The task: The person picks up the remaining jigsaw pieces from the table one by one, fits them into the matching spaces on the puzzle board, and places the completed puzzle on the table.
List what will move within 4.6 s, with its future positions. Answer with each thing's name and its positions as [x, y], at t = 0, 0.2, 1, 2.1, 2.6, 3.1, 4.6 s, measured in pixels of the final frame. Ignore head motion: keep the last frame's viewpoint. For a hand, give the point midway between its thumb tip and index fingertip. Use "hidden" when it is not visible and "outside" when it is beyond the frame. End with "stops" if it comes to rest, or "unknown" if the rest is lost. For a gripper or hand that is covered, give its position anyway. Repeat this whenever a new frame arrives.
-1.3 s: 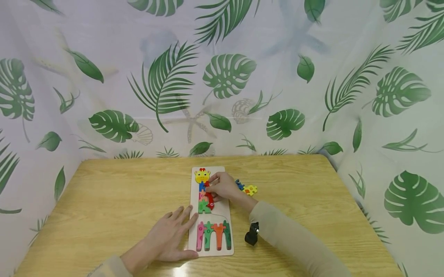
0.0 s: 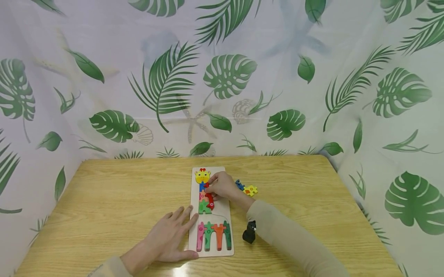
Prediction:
right hand: [215, 184] [215, 184] [215, 184] [215, 184] [215, 184] [216, 183] [230, 182]

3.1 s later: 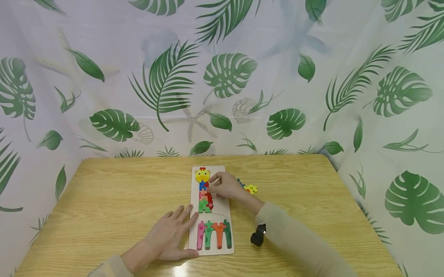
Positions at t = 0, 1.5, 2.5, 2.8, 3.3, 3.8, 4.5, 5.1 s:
right hand: [216, 182] [230, 182] [241, 182] [244, 183] [249, 184] [252, 186] [253, 188] [256, 189]

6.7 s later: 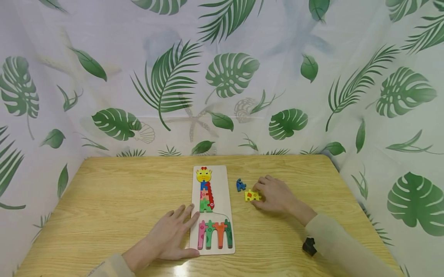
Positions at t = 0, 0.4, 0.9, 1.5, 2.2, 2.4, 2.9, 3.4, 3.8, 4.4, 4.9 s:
yellow giraffe body puzzle piece: [253, 195] [251, 197] [249, 199] [244, 201] [237, 206] [235, 207] [230, 212] [223, 212] [219, 214] [215, 216] [212, 216]
right hand: [257, 192] [256, 193] [253, 195] [249, 198] [242, 202] [240, 203] [236, 208] [230, 208] [226, 209] [223, 211] [221, 211]

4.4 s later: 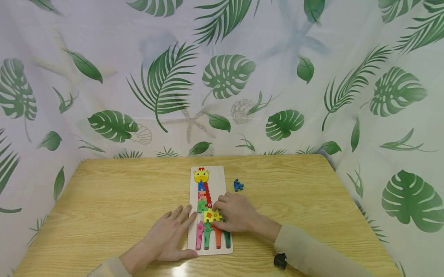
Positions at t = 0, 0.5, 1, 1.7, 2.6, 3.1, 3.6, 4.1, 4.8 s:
right hand: [221, 211] [218, 211] [216, 211] [215, 211] [214, 212] [214, 212] [215, 212] [216, 210] [224, 202]

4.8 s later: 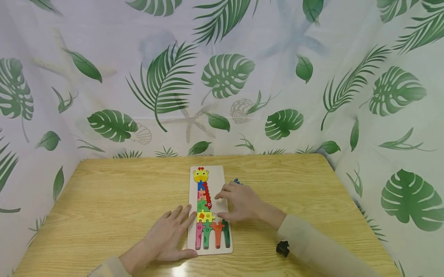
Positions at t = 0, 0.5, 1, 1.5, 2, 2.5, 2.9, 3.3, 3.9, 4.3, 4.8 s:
blue puzzle piece: [237, 181] [237, 181] [237, 181] [237, 181] [237, 181] [240, 189] [240, 188] [241, 188] [243, 188] stops
right hand: [224, 202] [230, 199] [233, 195] [235, 191] [237, 189] [239, 189] [241, 188] [243, 187] [246, 186] stops

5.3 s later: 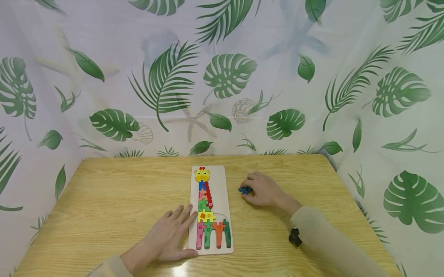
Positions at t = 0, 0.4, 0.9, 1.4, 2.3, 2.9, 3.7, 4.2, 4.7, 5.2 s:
blue puzzle piece: [246, 190] [246, 191] [246, 191] [246, 191] [246, 192] [245, 193] [240, 196] [238, 199] [234, 203] [230, 207]
right hand: [247, 188] [247, 188] [250, 188] [250, 189] [250, 190] [248, 191] [244, 194] [242, 196] [239, 200] [235, 204]

